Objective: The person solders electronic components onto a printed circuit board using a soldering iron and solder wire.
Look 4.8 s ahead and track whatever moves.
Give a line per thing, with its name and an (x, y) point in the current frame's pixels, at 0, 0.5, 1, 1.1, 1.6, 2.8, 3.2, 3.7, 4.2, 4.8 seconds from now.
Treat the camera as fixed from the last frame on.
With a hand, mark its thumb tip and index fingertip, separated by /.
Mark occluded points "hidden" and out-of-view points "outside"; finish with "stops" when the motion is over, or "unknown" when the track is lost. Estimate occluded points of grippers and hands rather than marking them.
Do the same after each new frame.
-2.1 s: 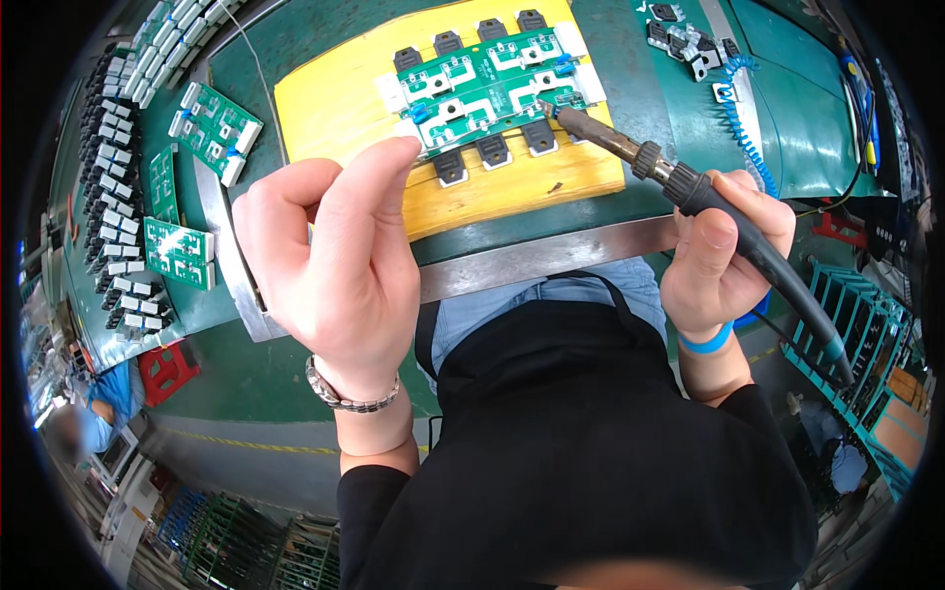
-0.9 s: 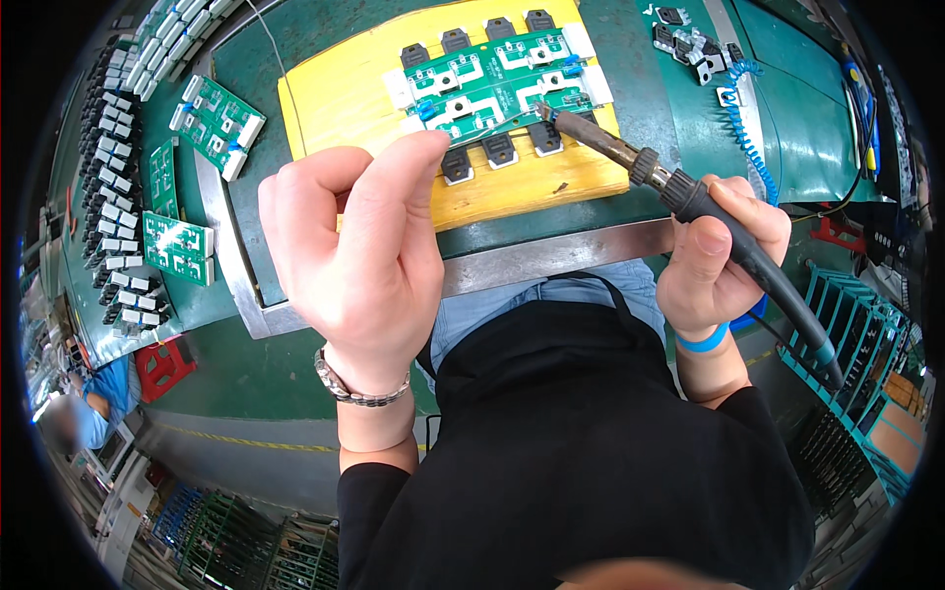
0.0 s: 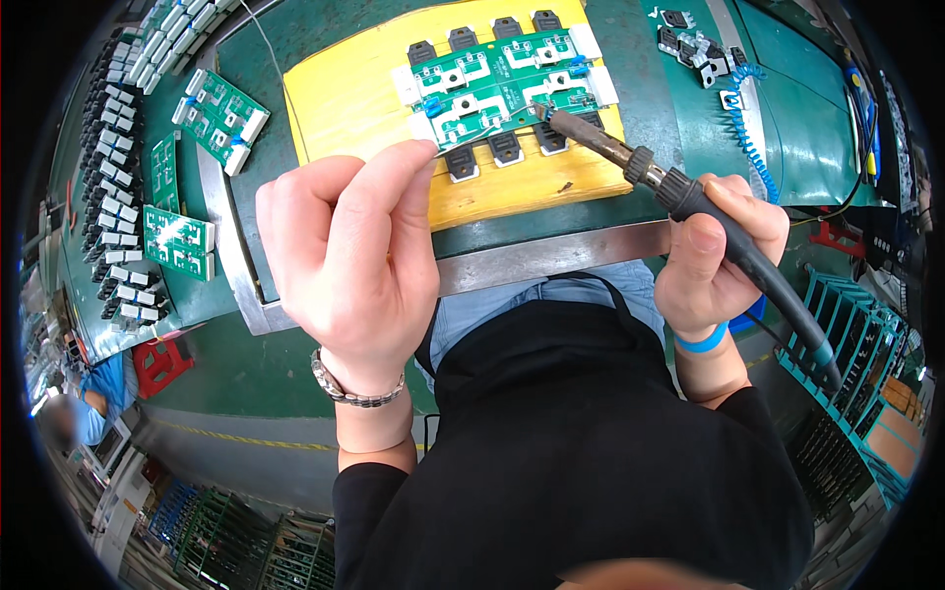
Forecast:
black-handled soldering iron: (684, 195) (685, 191) (686, 192) (698, 198) (669, 190) (661, 194) (658, 196) (659, 200) (655, 201) (678, 209)
solder wire: (464, 143) (467, 143) (436, 148) (410, 155) (430, 155) (468, 245) (466, 183) (328, 217) (430, 151) (397, 149)
left hand: (409, 164)/(413, 147) (420, 162)/(421, 146) (406, 165)/(402, 139) (388, 173)/(374, 151) (395, 175)/(383, 164) (452, 261)/(483, 238) (440, 213)/(498, 168) (333, 221)/(308, 170) (394, 165)/(386, 152) (372, 166)/(360, 154)
right hand: (673, 230)/(716, 188) (680, 220)/(717, 185) (683, 221)/(715, 185) (702, 230)/(730, 190) (674, 218)/(706, 177) (656, 227)/(696, 181) (652, 230)/(698, 184) (643, 239)/(698, 194) (636, 242)/(692, 195) (664, 248)/(716, 203)

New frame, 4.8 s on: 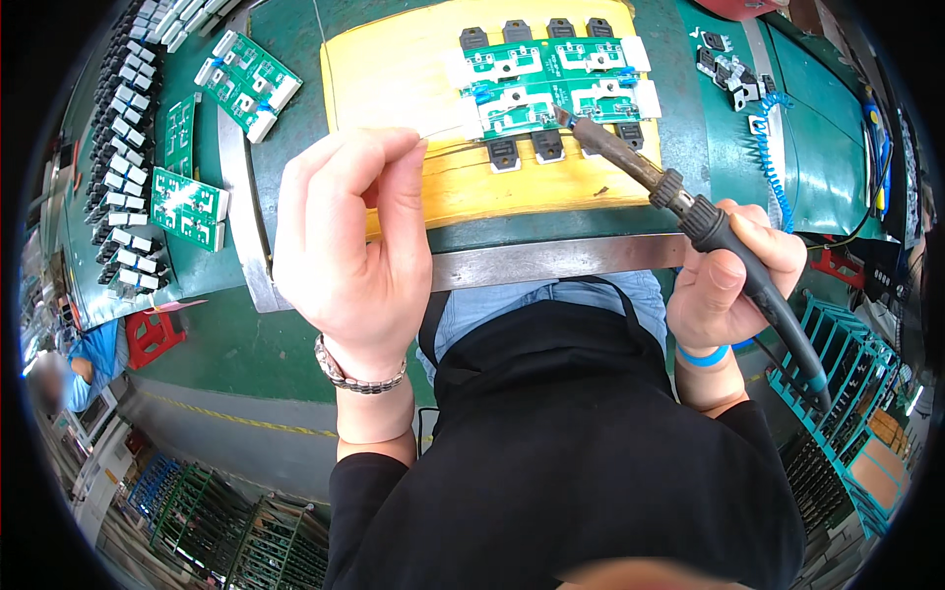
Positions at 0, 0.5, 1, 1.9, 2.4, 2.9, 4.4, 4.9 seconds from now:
black-handled soldering iron: (706, 224) (679, 211) (689, 218) (661, 212) (670, 219) (648, 219) (641, 219) (651, 211)
solder wire: (440, 133) (473, 139) (434, 141) (467, 146) (461, 167) (473, 147) (484, 155) (453, 162)
left hand: (411, 148)/(403, 134) (432, 150)/(426, 140) (404, 156)/(386, 139) (433, 160)/(427, 151) (431, 187)/(420, 172) (438, 169)/(435, 157) (454, 179)/(456, 167) (415, 182)/(420, 172)
right hand: (690, 261)/(741, 223) (664, 251)/(714, 204) (678, 254)/(725, 209) (645, 254)/(698, 203) (652, 270)/(710, 213) (632, 269)/(686, 209) (611, 279)/(672, 215) (630, 276)/(685, 204)

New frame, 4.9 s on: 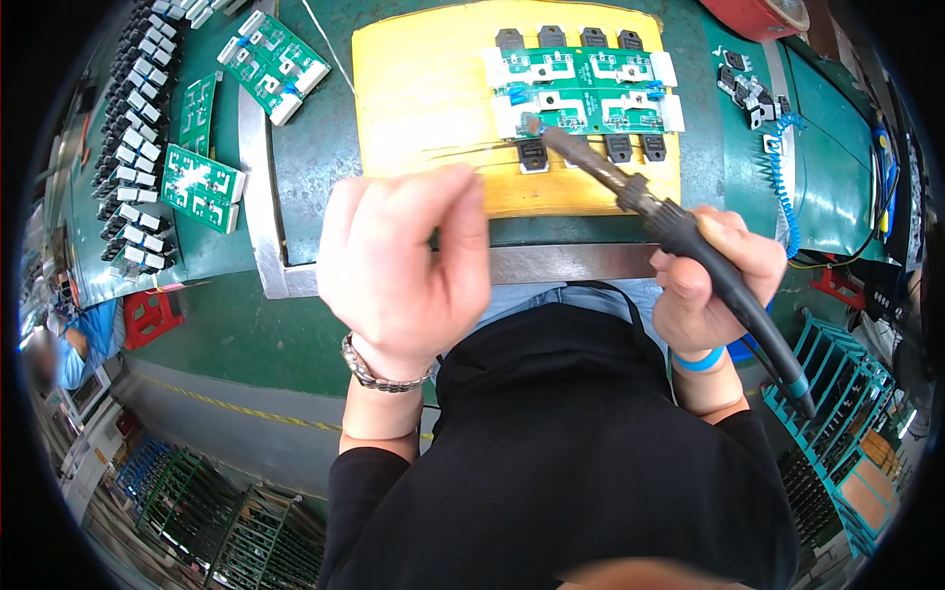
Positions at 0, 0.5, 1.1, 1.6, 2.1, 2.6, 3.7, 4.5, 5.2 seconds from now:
black-handled soldering iron: (673, 227) (747, 202) (683, 158) (657, 132) (729, 164) (713, 261) (749, 140) (717, 129) (720, 262)
solder wire: (487, 164) (330, 109) hidden hidden (340, 200) outside (338, 222) (325, 179) (532, 300)
yellow work pad: (518, 114) (521, 115) (549, 112) (518, 85) (558, 174) (564, 179) (567, 130) stops
green circuit board with eight transistors: (583, 91) (576, 102) (603, 96) (566, 71) (578, 100) (582, 108) (523, 121) (530, 109) (529, 107)
left hand: (446, 180)/(454, 171) (387, 165)/(349, 109) (394, 134)/(365, 61) (368, 75)/(372, 17) (420, 243)/(404, 217) (459, 39)/outside (475, 247)/(425, 172) (491, 203)/(412, 134) (529, 316)/(520, 309)
right hand: (649, 287)/(705, 222) (665, 240)/(706, 221) (663, 205)/(669, 187) (623, 192)/(633, 173) (674, 178)/(701, 172) (614, 334)/(671, 312) (699, 152)/(723, 133) (629, 160)/(683, 131) (564, 400)/(678, 369)

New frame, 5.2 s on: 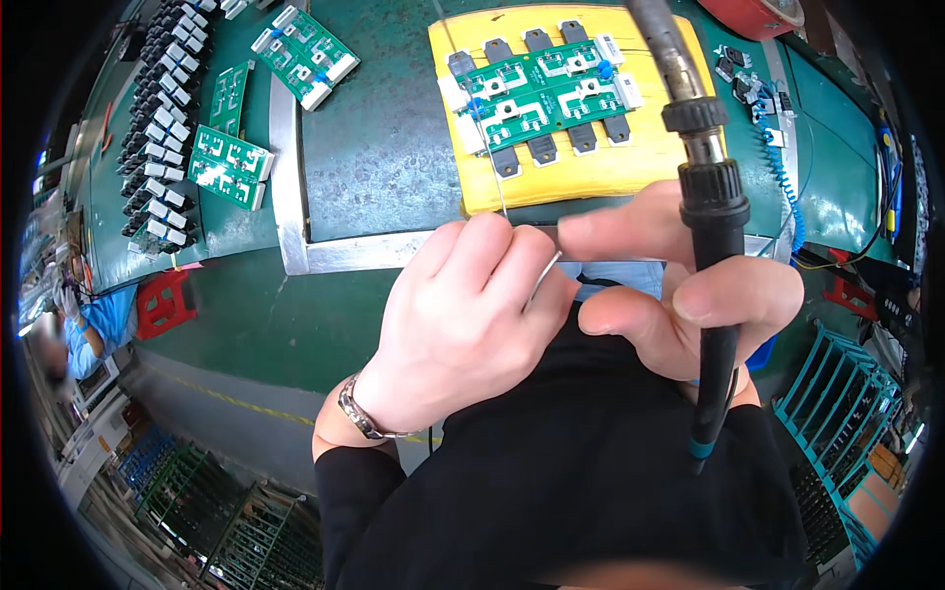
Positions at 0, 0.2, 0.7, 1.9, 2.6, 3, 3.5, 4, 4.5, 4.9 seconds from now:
black-handled soldering iron: (715, 204) (700, 225) (793, 209) (664, 199) stops
solder wire: (543, 276) (545, 280) (618, 297) (413, 245) (448, 249) (459, 243) (459, 245) (467, 230) (485, 210) (509, 224)
left hand: (541, 293)/(532, 284) (551, 297)/(549, 288) (531, 295)/(562, 285) (394, 269)/(374, 269) (438, 273)/(426, 278) (432, 271)/(433, 281) (434, 267)/(429, 280) (457, 255)/(448, 259) (471, 232)/(459, 233) (490, 242)/(471, 240)
right hand: (574, 357)/(683, 292) (572, 357)/(673, 310) (654, 317)/(780, 280) (659, 230)/(701, 191) (647, 222)/(695, 188) stops

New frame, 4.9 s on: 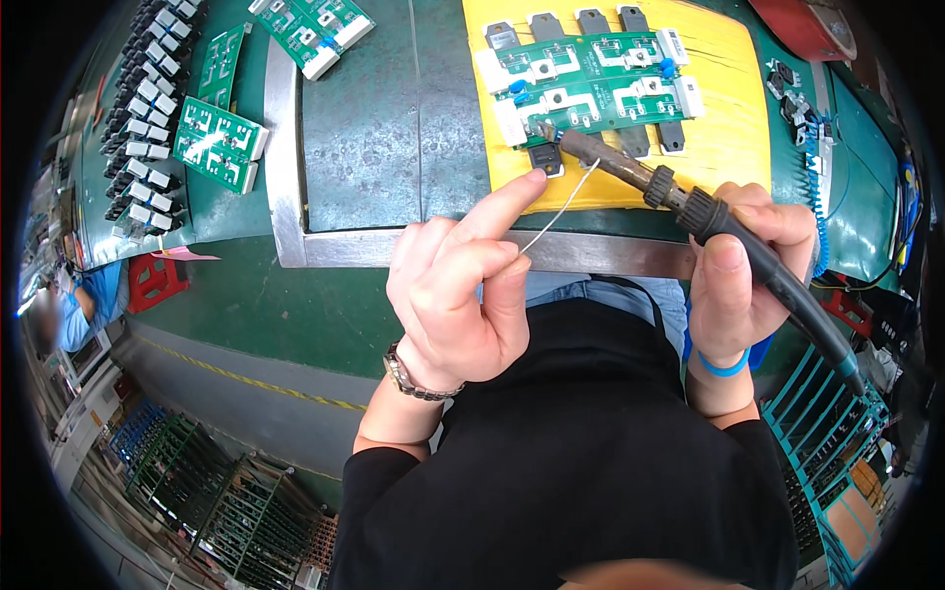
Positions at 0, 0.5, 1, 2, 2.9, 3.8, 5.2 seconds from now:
black-handled soldering iron: (707, 217) (724, 221) (716, 217) (732, 221) (729, 224) (741, 222) (761, 226)
solder wire: (543, 230) (481, 203) (511, 178) (531, 164) (489, 179) (550, 158) (523, 160)
left hand: (520, 248)/(498, 245) (449, 229)/(436, 216) (473, 204)/(468, 193) (500, 194)/(490, 179) (437, 205)/(436, 189) (514, 190)/(515, 169) (491, 177)/(486, 158)
right hand: (698, 247)/(745, 216) (731, 254)/(756, 218) (708, 244)/(753, 218) (739, 246)/(763, 222) (737, 251)/(761, 219) (750, 239)/(771, 220) (763, 256)/(791, 231)

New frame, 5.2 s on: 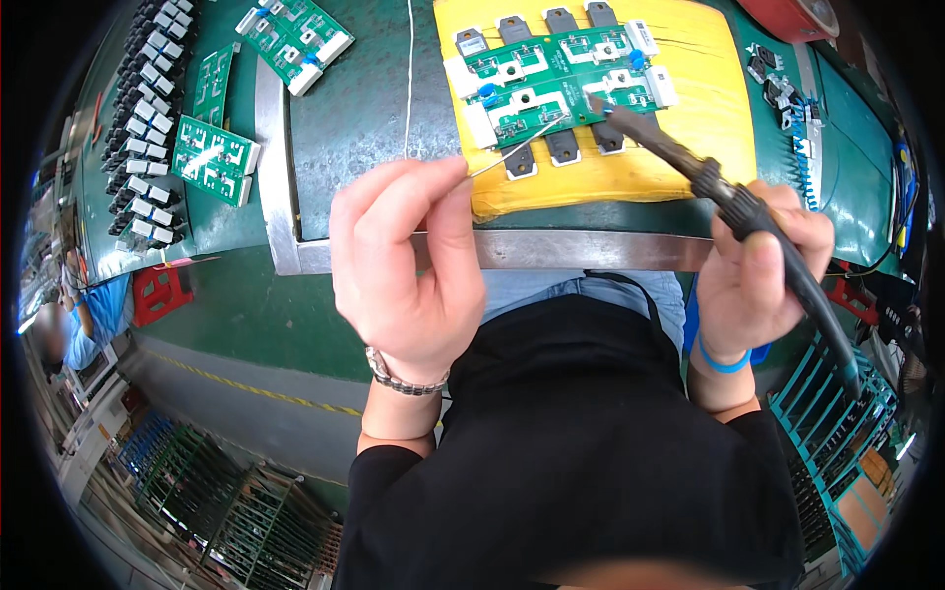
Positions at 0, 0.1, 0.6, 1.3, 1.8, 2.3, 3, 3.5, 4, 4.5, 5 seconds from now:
black-handled soldering iron: (744, 212) (774, 222) (741, 203) (741, 202) (741, 200) (760, 206) (746, 204) (751, 202) (750, 203) (777, 222) (754, 219)
solder wire: (498, 161) (510, 173) (551, 143) (532, 145) (562, 133) (554, 138) (546, 131) (574, 125) (575, 126) (566, 120) (606, 112)
left hand: (468, 179)/(459, 161) (470, 187)/(461, 173) (499, 167)/(507, 147) (490, 168)/(481, 146) (510, 150)/(514, 132) (508, 153)/(503, 133) (510, 146)/(504, 122) (520, 138)/(521, 124) (529, 144)/(528, 126) (503, 134)/(506, 115) (555, 120)/(565, 108)
right hand: (748, 242)/(777, 215) (772, 253)/(799, 224) (743, 229)/(772, 207) (744, 228)/(775, 207) (740, 222)/(770, 202) (764, 234)/(790, 214) (748, 227)/(777, 208) (754, 222)/(781, 207) (757, 223)/(781, 205) (774, 242)/(800, 222) (746, 242)/(792, 229)

